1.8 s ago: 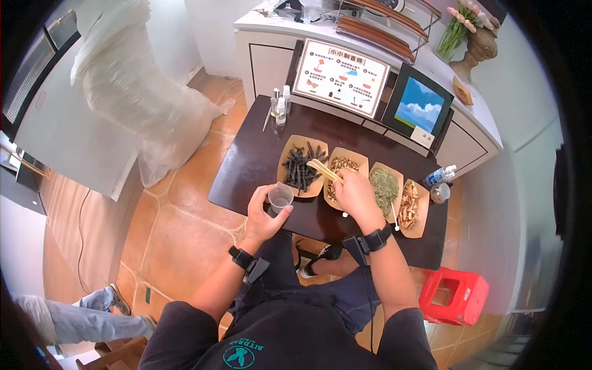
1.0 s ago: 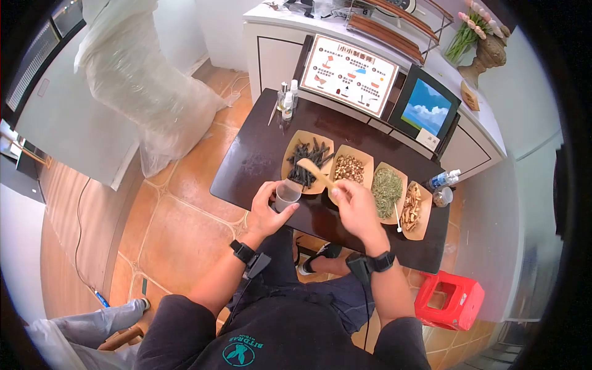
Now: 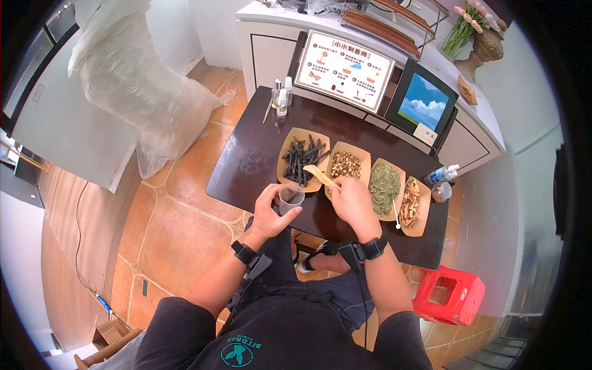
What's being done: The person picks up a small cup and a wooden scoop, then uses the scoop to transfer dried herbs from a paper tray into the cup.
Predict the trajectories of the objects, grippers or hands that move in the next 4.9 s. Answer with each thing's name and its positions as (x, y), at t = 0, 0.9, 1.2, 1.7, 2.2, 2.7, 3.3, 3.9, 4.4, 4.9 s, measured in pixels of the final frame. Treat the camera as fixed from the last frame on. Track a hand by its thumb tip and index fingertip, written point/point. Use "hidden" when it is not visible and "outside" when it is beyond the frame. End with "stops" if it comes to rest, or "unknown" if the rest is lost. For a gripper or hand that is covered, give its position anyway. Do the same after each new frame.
wooden tongs: (323, 178) (314, 188) (321, 195) (315, 173) (318, 173) (311, 179) (315, 170) (309, 163) (315, 197) (313, 176)
right hand: (332, 187)/(336, 190) (329, 205)/(328, 202) (334, 209)/(334, 205) (324, 184)/(327, 188) (329, 187)/(331, 191) (323, 198)/(322, 196) (327, 183)/(329, 185) (320, 175)/(322, 178) (328, 209)/(330, 205) (323, 186)/(326, 191)

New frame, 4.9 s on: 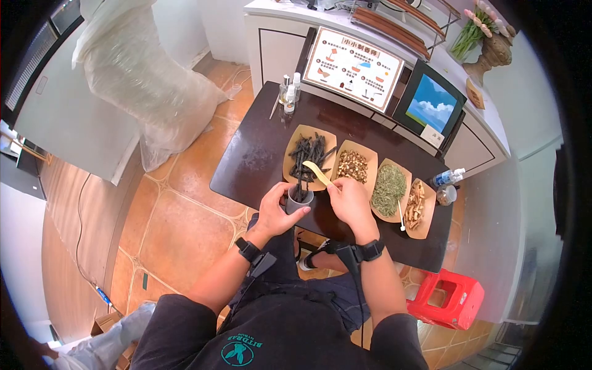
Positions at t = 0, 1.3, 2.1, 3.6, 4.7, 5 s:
wooden tongs: (320, 175) (323, 198) (335, 181) (337, 185) (333, 156) (326, 189)
right hand: (329, 185)/(333, 190) (338, 213)/(339, 214) (345, 193)/(348, 200) (347, 200)/(350, 201) (345, 175)/(345, 177) (342, 205)/(343, 201)

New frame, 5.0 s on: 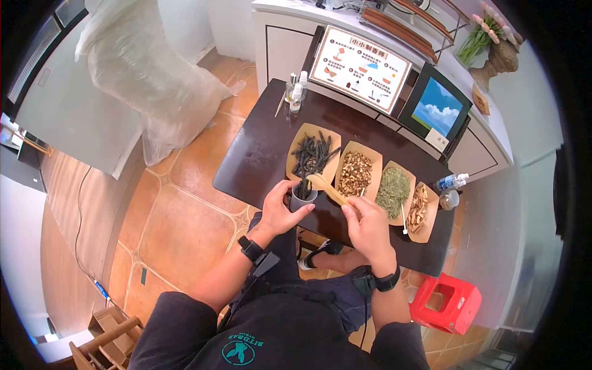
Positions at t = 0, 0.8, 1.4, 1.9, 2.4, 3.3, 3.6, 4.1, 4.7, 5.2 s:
wooden tongs: (330, 191) (345, 166) (346, 158) (336, 190) (349, 171) (335, 171) (325, 194) (335, 198) (336, 160) (338, 158)
right hand: (346, 207)/(347, 203) (353, 180)/(358, 187) (354, 174)/(355, 180) (352, 208)/(354, 204) (357, 186)/(361, 187) (350, 190)/(351, 188) (340, 210)/(341, 203) (349, 215)/(351, 209) (344, 171)/(348, 174) (347, 170)/(348, 172)

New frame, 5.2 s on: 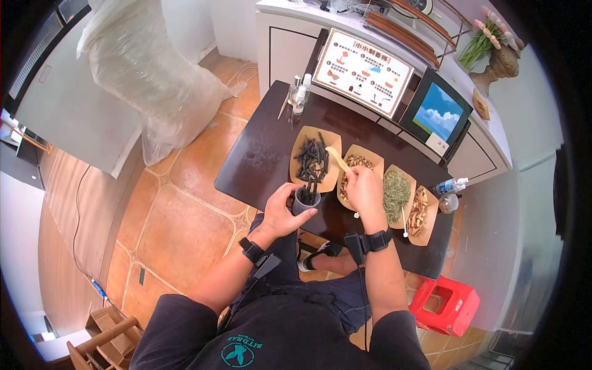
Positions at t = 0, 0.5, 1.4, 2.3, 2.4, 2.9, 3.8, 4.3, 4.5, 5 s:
wooden tongs: (340, 161) (347, 168) (330, 159) (328, 205) (329, 204) (345, 169) (343, 172) (331, 204) (342, 192) (328, 146)
right hand: (349, 173)/(350, 176) (356, 183)/(357, 185) (339, 171)/(340, 176) (345, 220)/(347, 214) (347, 218)/(350, 215) (353, 180)/(357, 187) (354, 193)/(355, 190) (346, 222)/(349, 216) (355, 209)/(358, 203) (338, 160)/(342, 162)

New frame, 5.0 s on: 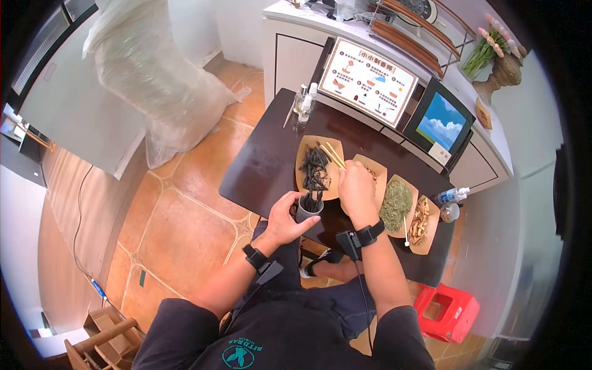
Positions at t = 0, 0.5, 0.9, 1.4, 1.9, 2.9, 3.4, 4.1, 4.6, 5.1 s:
wooden tongs: (333, 155) (341, 157) (332, 204) (342, 208) (339, 163) (343, 188) (341, 211) (331, 160) (345, 159) (333, 211)
right hand: (342, 170)/(346, 172) (351, 174)/(353, 173) (342, 224)/(343, 218) (350, 226)/(353, 220) (345, 176)/(349, 175) (356, 209)/(357, 204) (351, 229)/(353, 223) (340, 173)/(345, 172) (356, 175)/(357, 171) (347, 229)/(349, 222)

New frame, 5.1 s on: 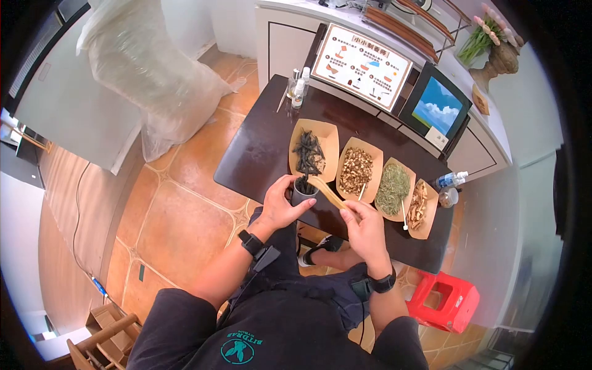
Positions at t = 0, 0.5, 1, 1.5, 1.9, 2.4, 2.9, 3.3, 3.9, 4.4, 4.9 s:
wooden tongs: (328, 192) (343, 176) (316, 147) (328, 157) (324, 146) (334, 152) (322, 200) (341, 183) (324, 175) (346, 179) (336, 198)
right hand: (343, 211)/(345, 205) (354, 190)/(356, 185) (325, 158)/(329, 161) (339, 166)/(344, 169) (333, 157)/(339, 160) (346, 167)/(348, 168) (338, 215)/(340, 208) (352, 201)/(354, 197) (339, 183)/(341, 183) (354, 188)/(355, 185) (353, 214)/(355, 209)

